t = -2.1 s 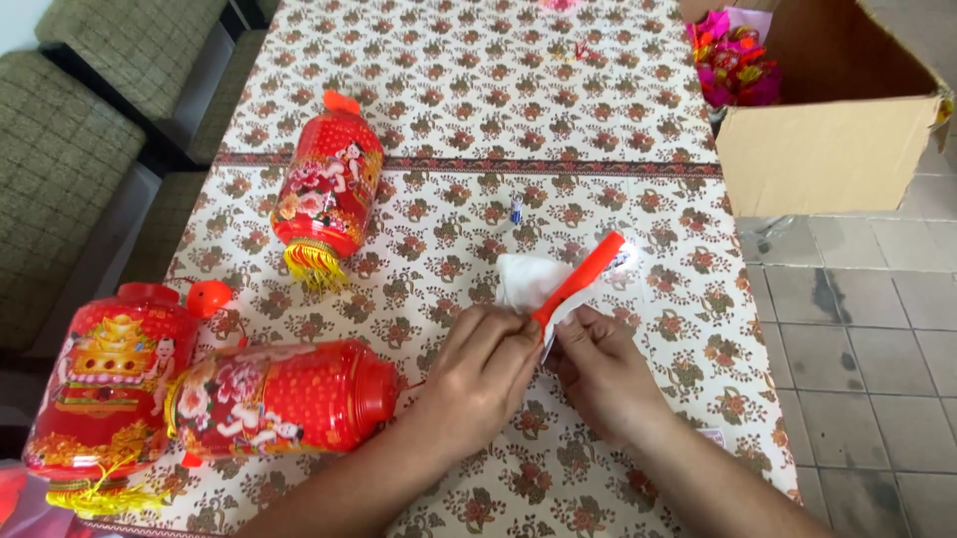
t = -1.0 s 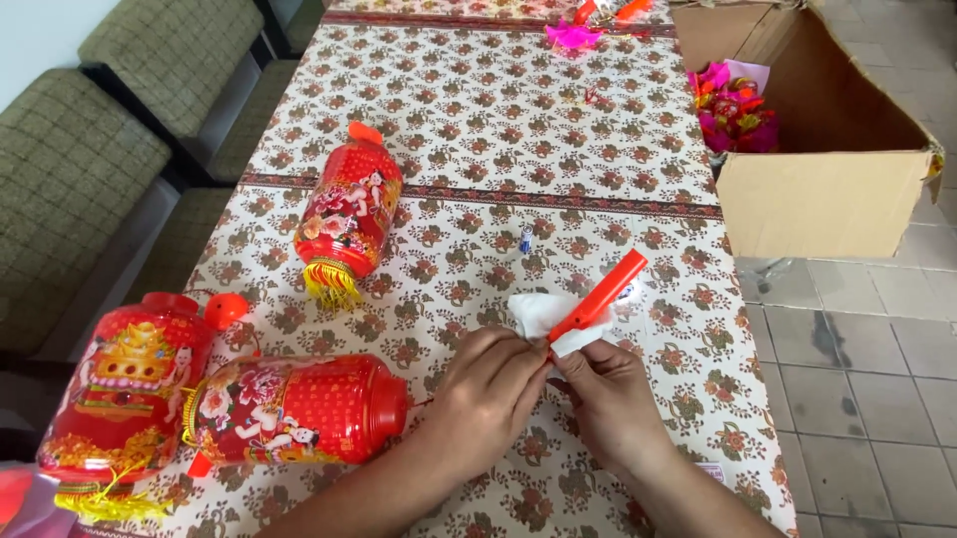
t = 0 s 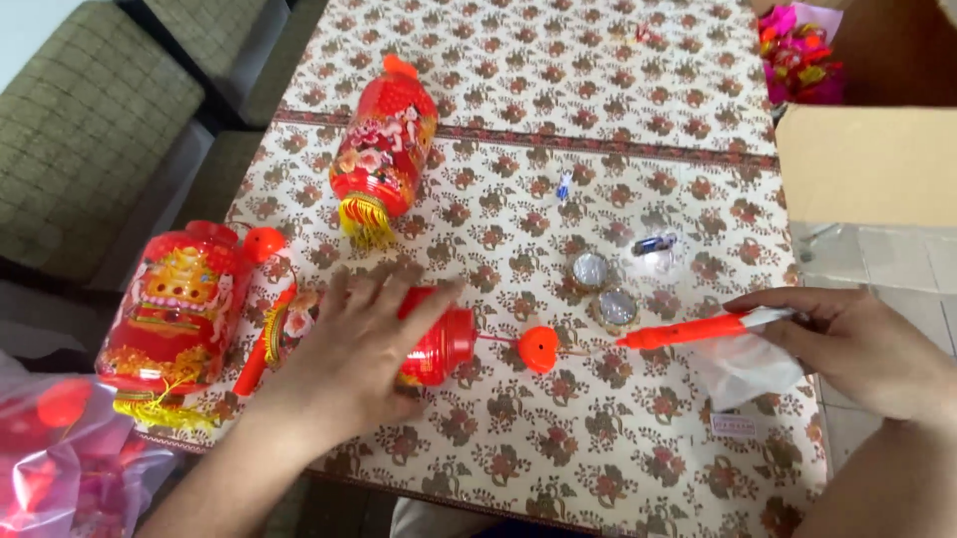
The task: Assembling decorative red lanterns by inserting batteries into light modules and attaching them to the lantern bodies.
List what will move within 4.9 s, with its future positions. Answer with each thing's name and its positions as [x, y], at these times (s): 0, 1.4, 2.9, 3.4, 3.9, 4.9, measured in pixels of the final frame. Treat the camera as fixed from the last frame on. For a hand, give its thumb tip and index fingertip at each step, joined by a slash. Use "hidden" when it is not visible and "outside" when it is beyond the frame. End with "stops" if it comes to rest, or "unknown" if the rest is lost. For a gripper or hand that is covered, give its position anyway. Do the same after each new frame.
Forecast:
red lantern with yellow tassel: [377, 335] [465, 259] [467, 315] [479, 317] [453, 301] [450, 329]
white tissue: [745, 363] [571, 279] [520, 250] [548, 263] [519, 296] [469, 288]
orange-red lantern handle stick: [691, 329] [676, 371] stops
left hand: [427, 420]/[464, 276] [462, 359]/[264, 288] [452, 365]/[392, 265] [511, 399]/[436, 261] [468, 373]/[421, 269] [468, 403]/[427, 270]
right hand: [766, 327]/[735, 313] [498, 337]/[543, 246] [453, 303]/[511, 201] [463, 314]/[474, 258] [450, 358]/[460, 276] [461, 401]/[455, 274]

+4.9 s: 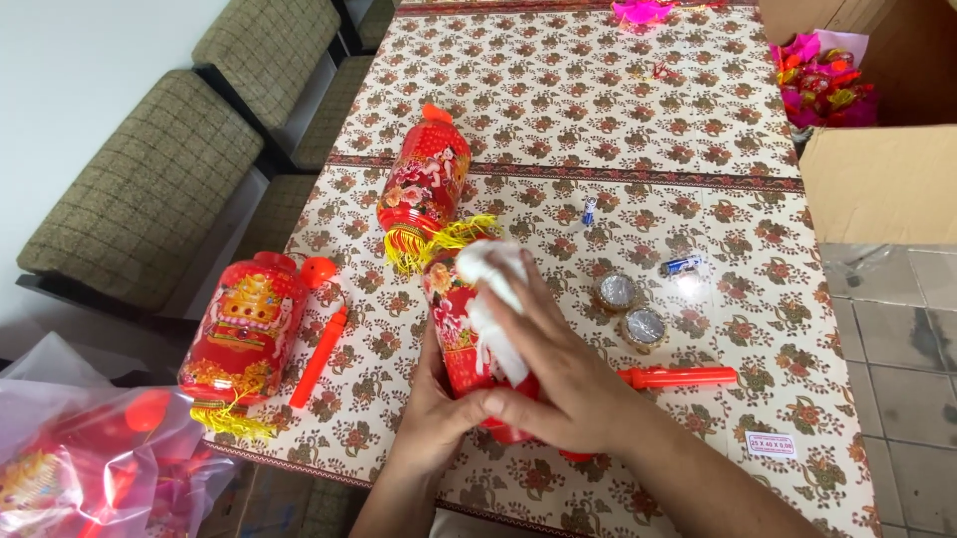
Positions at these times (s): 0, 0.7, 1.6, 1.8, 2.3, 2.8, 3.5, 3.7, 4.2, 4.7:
red lantern with yellow tassel: [478, 336] [475, 336] [450, 316] [487, 349] [499, 370] [457, 325] [449, 329] [413, 330] [451, 399] [395, 383]
white tissue: [495, 299] [532, 311] [506, 325] [516, 303] [530, 262] [525, 302] [526, 313] [531, 343] [604, 384] [475, 380]
orange-red lantern handle stick: [677, 377] [677, 377] [677, 377] [677, 377] [677, 377] [677, 377] [677, 377] [677, 377] [563, 377] [461, 333]
left hand: [495, 402]/[459, 288] [475, 359]/[451, 290] [468, 332]/[401, 281] [497, 371]/[452, 286] [483, 378]/[482, 304] [468, 368]/[434, 293] [450, 369]/[407, 295] [443, 391]/[376, 300] [434, 421]/[406, 348] [324, 405]/[430, 403]
right hand: [488, 400]/[483, 287] [480, 405]/[484, 288] [474, 412]/[493, 295] [493, 360]/[475, 277] [485, 321]/[471, 272] [480, 353]/[455, 329] [512, 410]/[471, 353] [541, 323]/[504, 358] [589, 411]/[602, 414] [466, 372]/[468, 385]

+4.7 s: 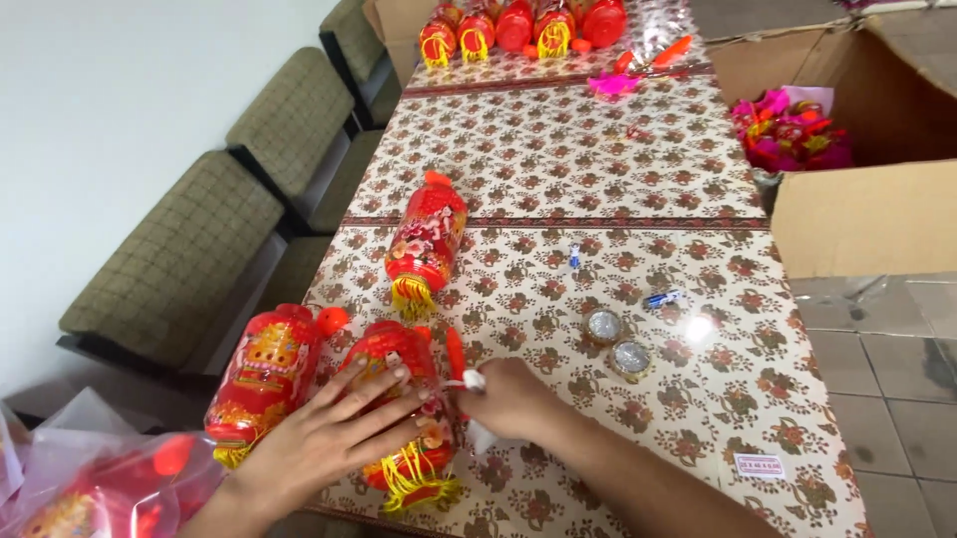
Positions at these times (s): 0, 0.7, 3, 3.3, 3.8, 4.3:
red lantern with yellow tassel: [398, 407] [375, 388] hidden hidden hidden hidden
white tissue: [478, 418] [456, 348] hidden hidden [459, 356] [459, 356]
orange-red lantern handle stick: [455, 359] [439, 370] hidden hidden hidden [425, 364]
open cardboard box of lanterns: [845, 157] [845, 157] [849, 148] [860, 174] [881, 275] [918, 325]
left hand: [335, 431]/[428, 421] [408, 431]/[419, 396] unknown
right hand: [463, 399]/[465, 412] [449, 352]/[462, 293] [775, 229]/[775, 217] [769, 261]/[772, 251] [756, 368]/[759, 350] [742, 462]/[751, 444]

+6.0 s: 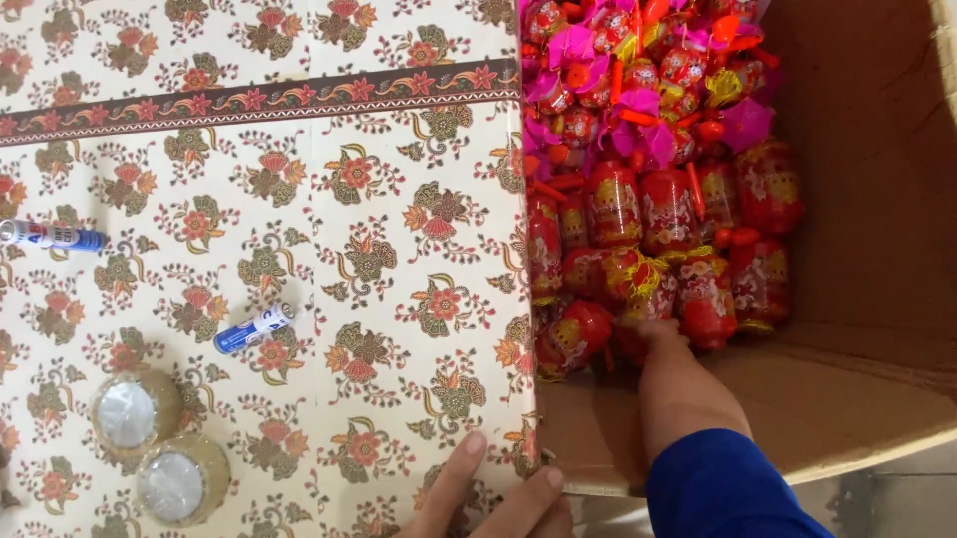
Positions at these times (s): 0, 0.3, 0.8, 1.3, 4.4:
red lantern with yellow tassel: [646, 306] [664, 316] [870, 239] hidden outside
red lantern with yellow tassel: [706, 299] [706, 299] hidden hidden [732, 270]
left hand: [570, 521]/[566, 499] outside/[569, 535] outside unknown
right hand: [613, 318]/[678, 325] [641, 310]/[647, 325] [897, 381]/[849, 253] unknown

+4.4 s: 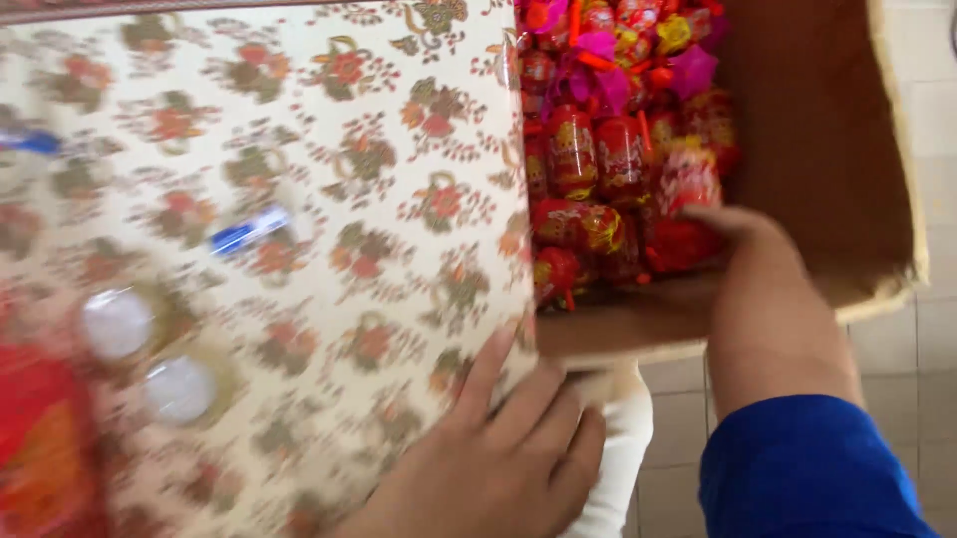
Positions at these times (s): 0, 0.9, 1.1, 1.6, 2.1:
left hand: [578, 434]/[585, 423] outside outside outside/[100, 523] outside

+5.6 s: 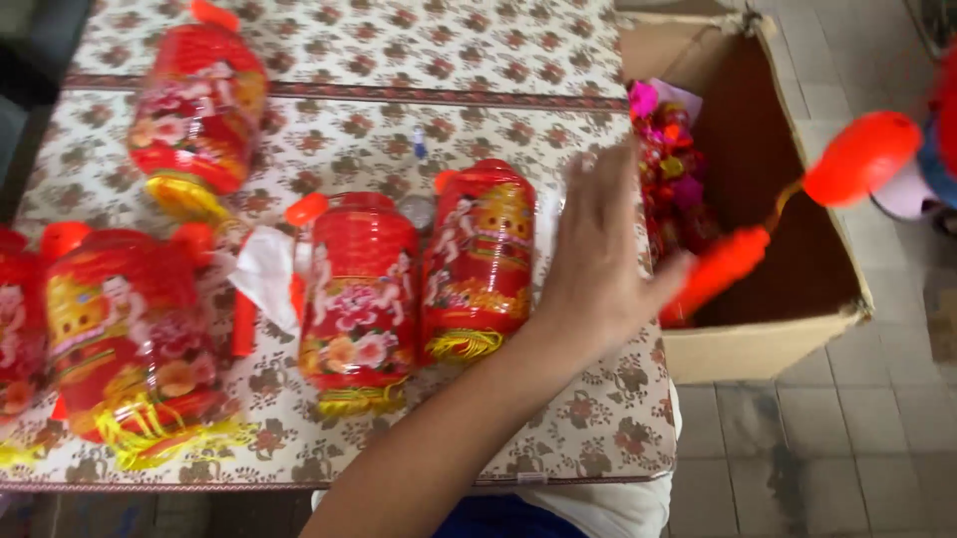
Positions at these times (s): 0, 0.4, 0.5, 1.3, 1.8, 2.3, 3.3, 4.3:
red lantern with yellow tassel: [359, 296] [359, 296] [359, 296] [359, 296] [359, 296] [359, 296] [316, 249] [210, 250]
red lantern with yellow tassel: hidden hidden [779, 159] [575, 209] [568, 205] [578, 194] [582, 215] [543, 168]
left hand: [697, 267]/[646, 148] [589, 281]/[673, 311] [592, 314]/[624, 315] [572, 386]/[549, 338] [577, 438]/[520, 350] [525, 399]/[566, 401] [338, 347]/[228, 186] [92, 351]/[187, 228]

